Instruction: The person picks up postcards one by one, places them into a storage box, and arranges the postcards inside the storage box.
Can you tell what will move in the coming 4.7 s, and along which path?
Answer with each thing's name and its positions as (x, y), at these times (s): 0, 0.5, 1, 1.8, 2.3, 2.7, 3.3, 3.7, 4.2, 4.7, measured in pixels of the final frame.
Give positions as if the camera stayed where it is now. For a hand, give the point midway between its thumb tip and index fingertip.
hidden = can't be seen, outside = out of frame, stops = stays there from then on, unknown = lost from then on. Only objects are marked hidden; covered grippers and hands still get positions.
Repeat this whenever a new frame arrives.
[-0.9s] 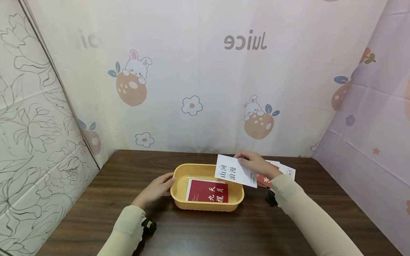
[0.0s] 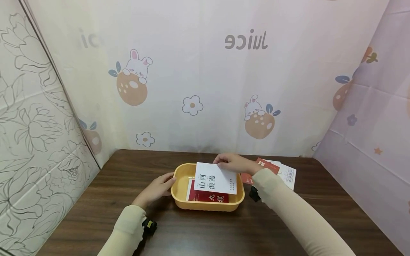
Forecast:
white postcard with large dark Chinese characters: (216, 178) (211, 183) (209, 186) (208, 190) stops
right hand: (222, 166) (218, 171) (216, 175) (214, 181) (222, 174) (238, 164) (263, 164) (277, 169) (284, 174) (278, 177)

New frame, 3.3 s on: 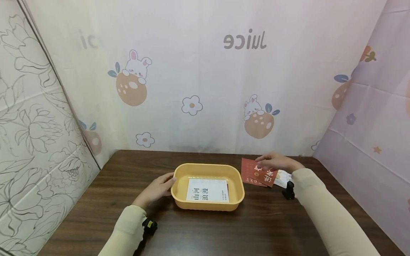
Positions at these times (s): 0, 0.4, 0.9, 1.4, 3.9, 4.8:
red postcard with large white Chinese characters: (263, 174) (263, 174) (263, 174) (261, 171) (262, 159) (237, 153)
right hand: (263, 164) (276, 169) (283, 174) (278, 176) (278, 153) (251, 143)

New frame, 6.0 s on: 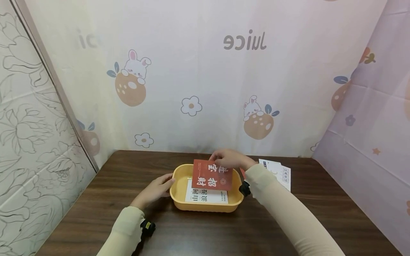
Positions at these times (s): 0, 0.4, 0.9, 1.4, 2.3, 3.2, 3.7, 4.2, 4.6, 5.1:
red postcard with large white Chinese characters: (212, 175) (209, 179) (209, 186) (210, 189) stops
red postcard with rows of small faint print: (243, 173) (243, 173) (243, 173) (243, 173) (243, 173) (243, 173) (243, 173) (243, 173) (256, 175) (257, 175)
right hand: (219, 164) (215, 169) (215, 176) (212, 179) (213, 177) (250, 164) (264, 171) (268, 177) stops

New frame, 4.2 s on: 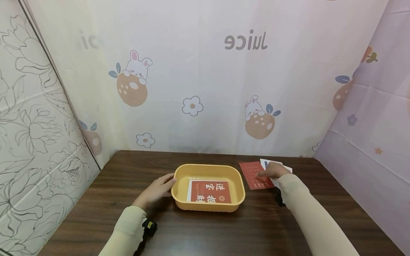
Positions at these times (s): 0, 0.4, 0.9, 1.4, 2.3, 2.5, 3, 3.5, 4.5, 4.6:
red postcard with rows of small faint print: (256, 175) (256, 174) (256, 173) (258, 172) (259, 166) (258, 165) (253, 165) (247, 165) (226, 169) (223, 169)
right hand: (269, 177) (268, 177) (270, 174) (274, 170) (275, 160) (273, 158) (266, 154) (258, 154) (233, 156) (230, 156)

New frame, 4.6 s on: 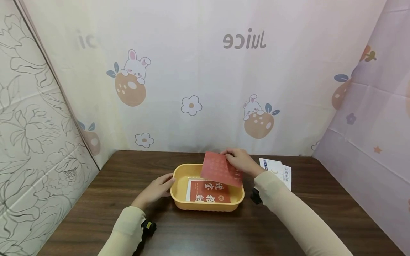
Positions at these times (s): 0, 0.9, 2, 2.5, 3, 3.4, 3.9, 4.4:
red postcard with rows of small faint print: (222, 169) (211, 175) (208, 188) stops
right hand: (229, 156) (215, 162) (212, 177) (213, 179) (213, 179) (220, 175) (231, 171) (254, 168)

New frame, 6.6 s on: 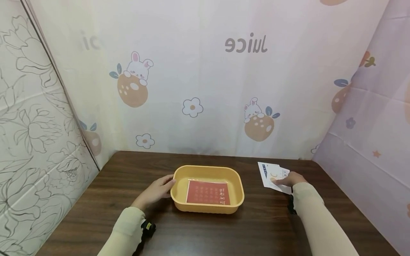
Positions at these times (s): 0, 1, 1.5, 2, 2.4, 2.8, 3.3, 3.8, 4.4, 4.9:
white postcard with yellow moon drawing: (278, 178) (283, 178) (280, 175) (276, 172) (273, 169) (262, 166) (249, 164) (237, 168) (223, 173) (215, 178)
right hand: (289, 182) (299, 181) unknown

